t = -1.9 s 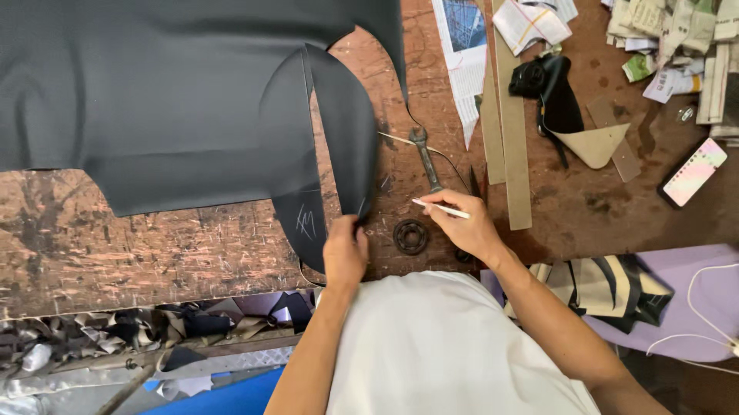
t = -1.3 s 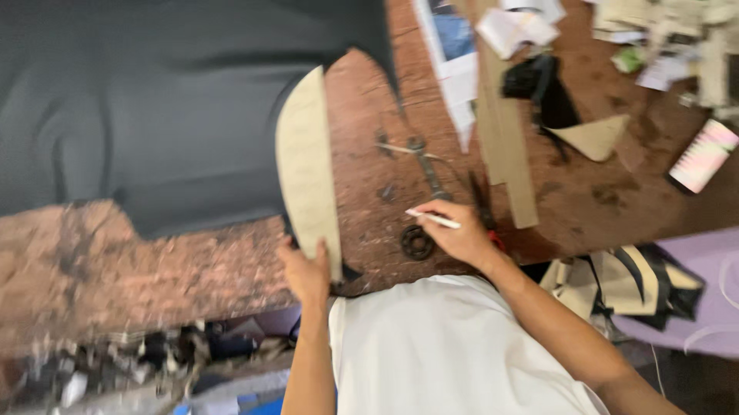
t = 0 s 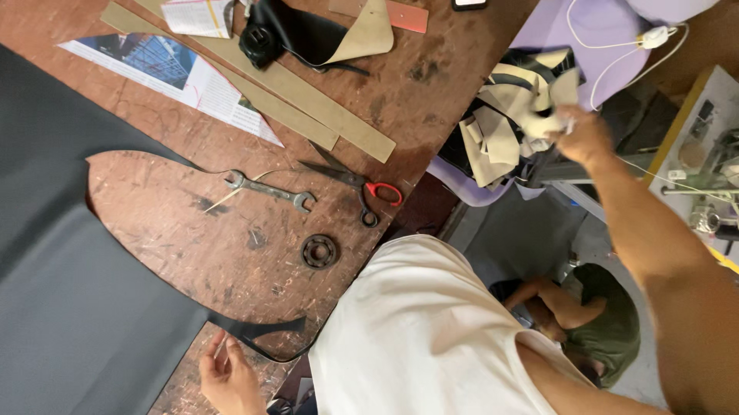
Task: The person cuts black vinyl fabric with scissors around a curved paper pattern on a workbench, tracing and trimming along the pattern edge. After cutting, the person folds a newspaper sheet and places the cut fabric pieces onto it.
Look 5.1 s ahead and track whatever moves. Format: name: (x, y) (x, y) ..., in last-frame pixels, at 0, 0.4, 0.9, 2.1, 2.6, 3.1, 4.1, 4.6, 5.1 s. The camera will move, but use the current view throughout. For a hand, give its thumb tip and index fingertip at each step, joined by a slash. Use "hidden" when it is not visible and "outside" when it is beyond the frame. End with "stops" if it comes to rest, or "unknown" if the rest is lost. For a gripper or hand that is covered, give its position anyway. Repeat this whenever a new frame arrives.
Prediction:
white marking pen: (568, 127) (501, 176) (380, 123) (209, 267) (285, 314) (327, 232) outside (263, 62) (321, 125)
black vinyl sheet on a roll: (69, 277) (69, 277) (69, 277) (48, 330) (108, 366) (103, 364) (96, 365) stops
curved black vinyl cutout with beige backing: (531, 115) (505, 137) hidden hidden hidden hidden hidden hidden hidden
leaf-shaped newspaper pattern: hidden hidden hidden hidden hidden hidden outside (187, 79) (249, 133)
left hand: (232, 341)/(224, 335) (232, 376)/(225, 371) outside outside outside outside (177, 322)/(151, 323) (175, 314)/(143, 316) (179, 308)/(140, 312)
right hand: (543, 132)/(555, 109) (488, 166)/(480, 158) (362, 130)/(354, 122) (184, 294)/(205, 277) (264, 341)/(283, 326) (314, 250)/(312, 239) outside (238, 86)/(232, 65) (296, 145)/(290, 129)

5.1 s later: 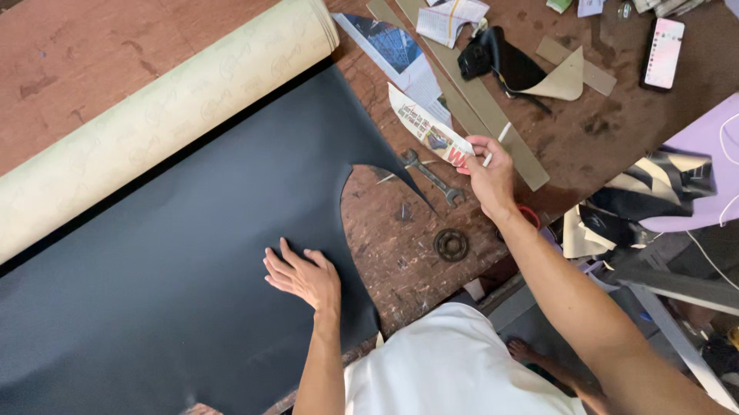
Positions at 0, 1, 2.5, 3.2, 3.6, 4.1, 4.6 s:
white marking pen: (497, 144) (442, 272) (427, 273) (424, 180) (444, 166) (455, 165) (456, 170)
leaf-shaped newspaper pattern: (431, 130) (372, 253) (332, 261) (413, 238) (404, 241) (401, 228) (389, 240)
left hand: (308, 250)/(280, 240) (322, 223)/(336, 213) (268, 245)/(278, 233) (399, 300)/(394, 271) (382, 317)/(383, 310) (367, 315)/(372, 291) (354, 320)/(359, 293)
right hand: (465, 153)/(466, 138) (419, 292)/(419, 279) (409, 295)/(405, 284) (405, 189)/(407, 186) (406, 176)/(414, 157) (414, 175)/(424, 157) (418, 186)/(425, 168)

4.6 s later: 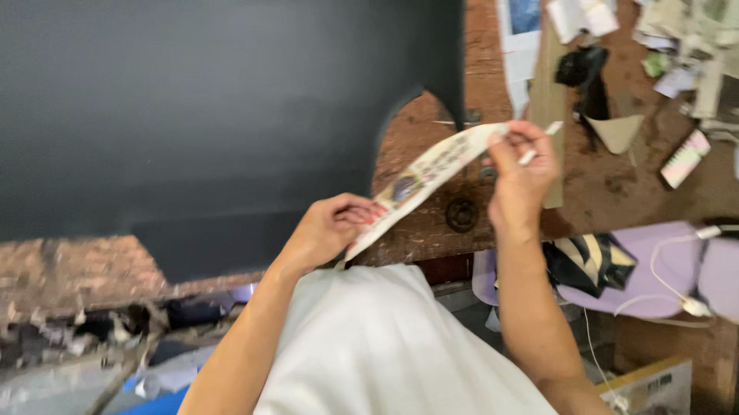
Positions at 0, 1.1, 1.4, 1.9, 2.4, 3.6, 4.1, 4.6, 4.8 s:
white marking pen: (540, 142) (643, 160) (636, 162) hidden hidden (385, 192) (398, 194) stops
leaf-shaped newspaper pattern: (420, 179) (336, 159) (334, 161) (334, 162) (347, 145) (353, 128) stops
curved black vinyl piece with beige backing: hidden (597, 105) (595, 98) (662, 89) (485, 166) (334, 141) stops
left hand: (357, 231)/(374, 209) (299, 202)/(301, 191) (292, 200)/(300, 193) (291, 201)/(299, 194) (344, 194)/(342, 181) (307, 179)/(303, 165) (304, 177)/(301, 165) stops
right hand: (494, 139)/(511, 126) (610, 109)/(623, 121) (608, 100)/(609, 118) (701, 89)/(726, 86) (499, 161)/(494, 165) (362, 208)/(362, 189) (378, 209)/(379, 191) (379, 206)/(380, 189) (380, 203)/(380, 188)

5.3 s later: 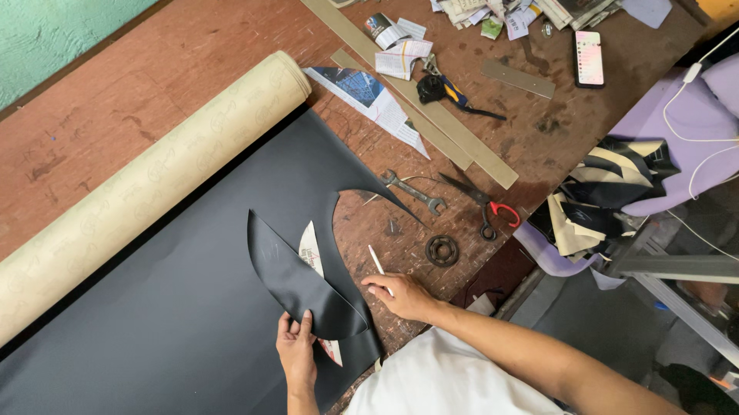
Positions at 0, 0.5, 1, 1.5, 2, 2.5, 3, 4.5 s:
curved black vinyl piece with beige backing: (298, 282) (298, 282) (296, 282) (297, 282) (268, 310) (265, 318) (270, 313) (261, 300)
left hand: (307, 314)/(302, 305) (305, 314)/(302, 306) (299, 312)/(300, 304) (296, 313)/(300, 306) (258, 339)/(254, 330) (272, 364)/(260, 355) (291, 360)/(276, 352) (297, 329)/(271, 319)

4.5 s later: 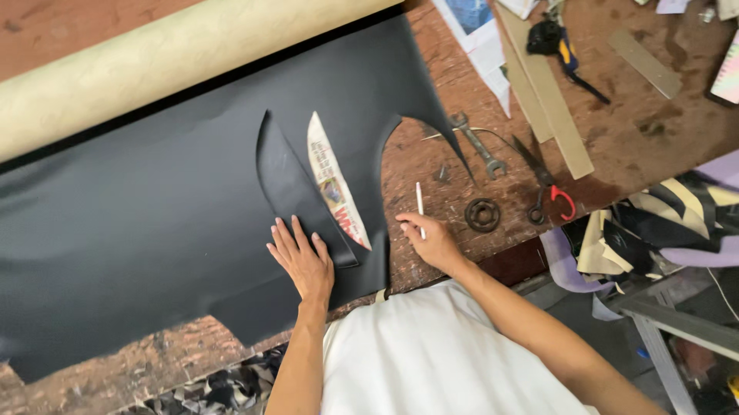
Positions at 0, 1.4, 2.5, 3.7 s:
white marking pen: (420, 210) (421, 208) (429, 218) (597, 98)
curved black vinyl piece with beige backing: (294, 194) (291, 197) (308, 190) (404, 38)
left hand: (316, 237)/(295, 218) (312, 238)/(288, 218) (331, 245)/(319, 230) (514, 215)/(477, 183)
right hand: (404, 228)/(399, 217) (406, 227)/(400, 218) (416, 235)/(407, 223) (599, 106)/(599, 96)

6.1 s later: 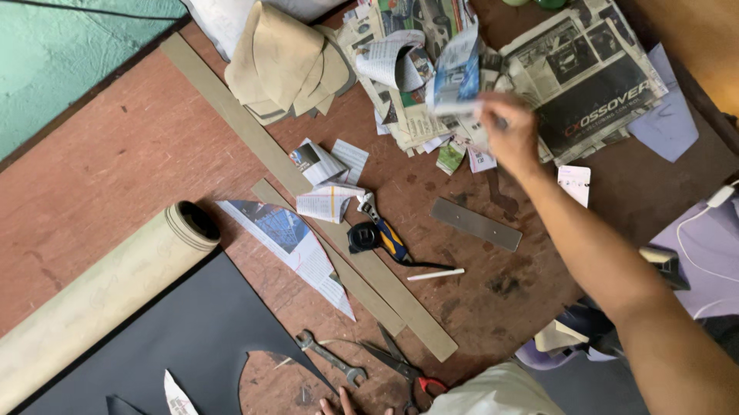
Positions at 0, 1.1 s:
right hand: (473, 107)/(474, 103) (452, 159)/(439, 102)

